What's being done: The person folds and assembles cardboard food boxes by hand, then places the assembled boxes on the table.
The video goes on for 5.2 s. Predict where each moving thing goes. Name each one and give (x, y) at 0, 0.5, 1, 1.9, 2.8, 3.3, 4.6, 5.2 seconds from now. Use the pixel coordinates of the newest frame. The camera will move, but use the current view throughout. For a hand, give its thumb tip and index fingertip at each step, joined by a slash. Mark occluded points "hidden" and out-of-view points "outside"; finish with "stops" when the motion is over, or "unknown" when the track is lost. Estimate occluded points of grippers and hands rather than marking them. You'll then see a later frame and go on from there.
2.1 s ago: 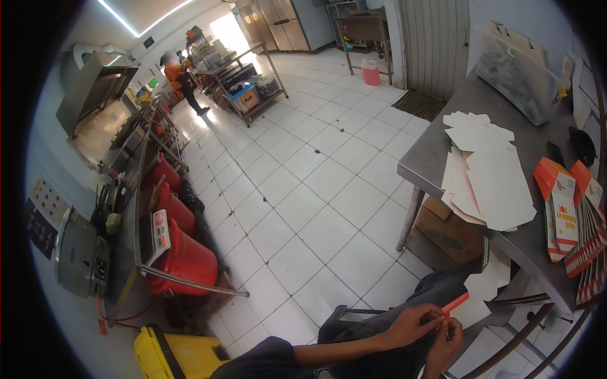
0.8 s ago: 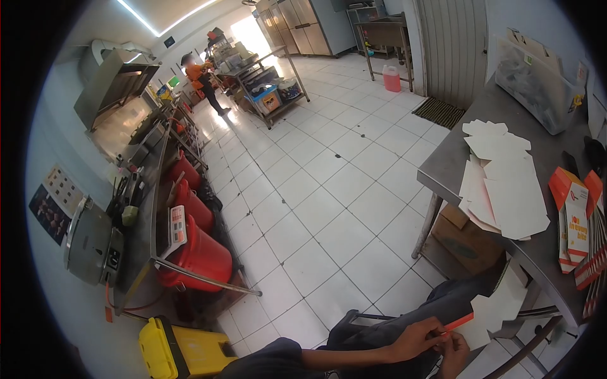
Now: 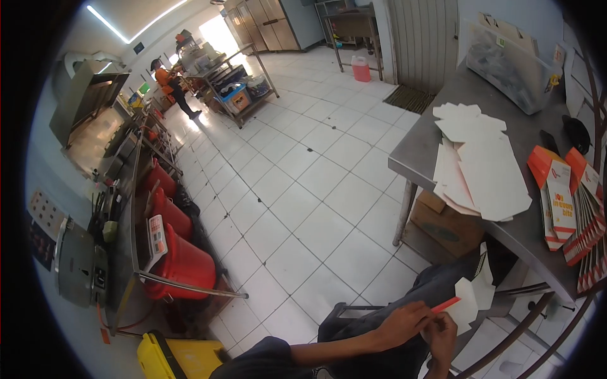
printed cardboard food box: (471, 297) (448, 287) (457, 287) (461, 290) (402, 307) (401, 288) (395, 289) (454, 295)
left hand: (429, 321)/(431, 316) (416, 322)/(415, 298) (425, 306)/(436, 269) (444, 292)/(450, 279) (423, 324)/(425, 311) (423, 298)/(424, 288) (423, 314)/(428, 306) (420, 320)/(428, 307)
right hand: (427, 321)/(429, 319) (454, 321)/(479, 309) (447, 335)/(477, 306) (456, 316)/(468, 304) (439, 309)/(451, 295) (431, 307)/(434, 298) (426, 318)/(438, 304) (451, 310)/(455, 305)

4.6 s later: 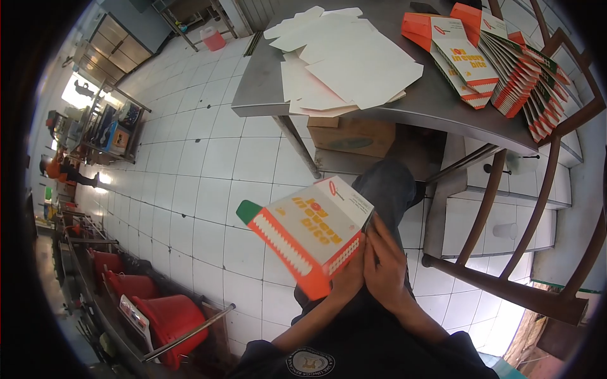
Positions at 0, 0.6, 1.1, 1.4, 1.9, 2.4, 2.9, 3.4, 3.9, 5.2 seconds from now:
printed cardboard food box: (313, 232) (382, 205) (388, 210) (395, 217) (383, 228) (394, 232) (389, 234) (388, 222) (378, 247) (369, 257)
left hand: (361, 241)/(362, 229) (357, 252)/(355, 235) (359, 234)/(350, 209) (360, 234)/(364, 218) (348, 235)/(344, 229) (349, 236)/(351, 229) (356, 244)/(352, 233) (352, 233)/(349, 233) (353, 261)/(349, 234) (359, 225)/(362, 221)
right hand: (366, 245)/(369, 224) (393, 220)/(394, 213) (377, 230)/(383, 214) (379, 230)/(373, 223) (366, 231)/(358, 224) (363, 239)/(362, 230) (364, 242)/(363, 230) (357, 234)/(353, 231) (409, 225)/(422, 202) (394, 225)/(394, 216)

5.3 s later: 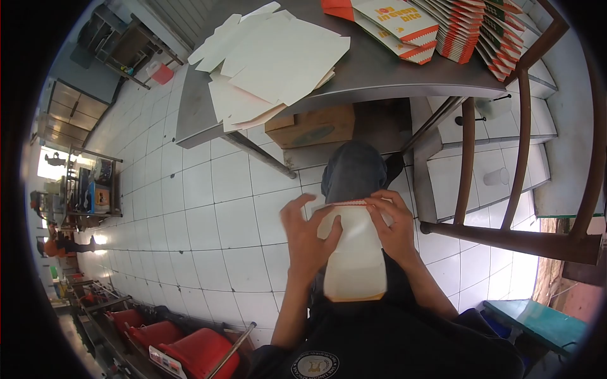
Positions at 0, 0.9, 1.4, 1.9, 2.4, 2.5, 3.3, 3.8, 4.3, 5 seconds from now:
printed cardboard food box: (355, 250) (342, 248) (339, 248) (335, 248) (333, 252) (334, 253) (350, 244) (358, 237) (369, 249) (368, 235)
left hand: (326, 219)/(327, 211) (346, 229)/(341, 224) (342, 228)/(340, 222) (340, 222)/(338, 215) (339, 221)/(340, 210) (337, 220)/(337, 207) (359, 225)/(359, 209) (340, 225)/(323, 194) (357, 235)/(347, 207) (343, 227)/(342, 217)
right hand: (371, 209)/(368, 199) (358, 218)/(354, 212) (352, 226)/(351, 219) (354, 219)/(353, 214) (349, 220)/(348, 219) (345, 223)/(346, 222) (366, 205)/(370, 205) (379, 208)/(386, 203) (370, 212)/(364, 209) (361, 224)/(359, 221)

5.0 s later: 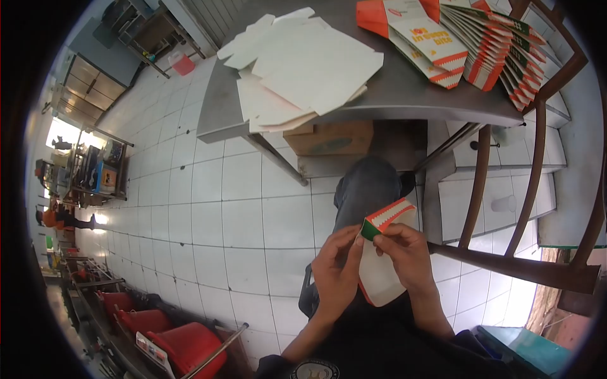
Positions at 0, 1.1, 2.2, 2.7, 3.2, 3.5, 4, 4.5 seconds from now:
printed cardboard food box: (382, 251) (389, 247) (367, 285) (372, 257) (377, 303) (368, 103) (406, 31) (419, 11)
left hand: (359, 241)/(359, 231) (367, 243)/(359, 242) (345, 227)/(341, 244) (376, 254)/(370, 253) (383, 316)/(375, 304) (332, 252)/(303, 244) (376, 230)/(368, 218) (340, 111)/(323, 92)
right hand: (376, 240)/(374, 236) (373, 240)/(365, 237) (374, 238)/(372, 251) (377, 216)/(367, 217) (380, 297)/(371, 301) (394, 152)/(390, 45) (399, 46)/(416, 46) (358, 8)/outside

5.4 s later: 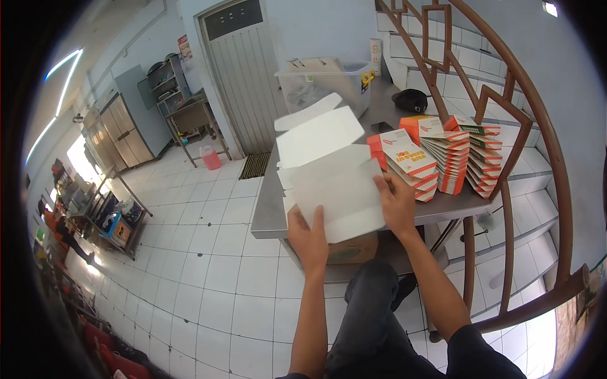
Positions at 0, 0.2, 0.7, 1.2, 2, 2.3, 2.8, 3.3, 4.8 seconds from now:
flat cardboard box blank: (329, 175) (345, 226) (370, 290) (365, 288) (372, 280) (373, 280) (356, 274) (363, 273) (364, 274)
left hand: (321, 209)/(306, 202) (330, 279)/(322, 265) (365, 340)/(366, 317) (354, 329)/(342, 317) (392, 336)/(389, 327) (378, 322)/(367, 304) (370, 314)/(372, 310) (376, 315)/(372, 311) (357, 312)/(360, 315)
right hand: (375, 180)/(376, 184) (383, 268)/(386, 264) (376, 334)/(386, 310) (381, 332)/(387, 315) (390, 317)/(395, 318) (389, 309)/(392, 309) (376, 308)/(376, 306) (382, 312)/(380, 310) (372, 313)/(372, 309)

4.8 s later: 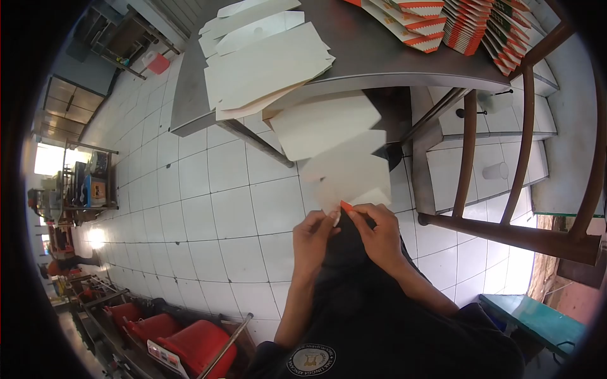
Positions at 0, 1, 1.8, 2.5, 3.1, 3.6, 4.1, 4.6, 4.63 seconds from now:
flat cardboard box blank: (337, 154) (356, 153) (334, 157) (341, 158) (344, 163) (349, 184) (347, 175) stops
left hand: (332, 214)/(337, 216) (344, 215)/(339, 213) (344, 221)/(341, 218) (347, 223)/(339, 217) (341, 228)/(333, 229) (337, 243)/(329, 226) (326, 211)/(322, 176) (328, 181)/(328, 176) (328, 184)/(328, 179)
right hand: (352, 216)/(352, 210) (353, 217)/(351, 213) (354, 218)/(353, 213) (349, 223)/(342, 214) (344, 228)/(344, 227) (381, 203)/(394, 175) (377, 199)/(372, 175) stops

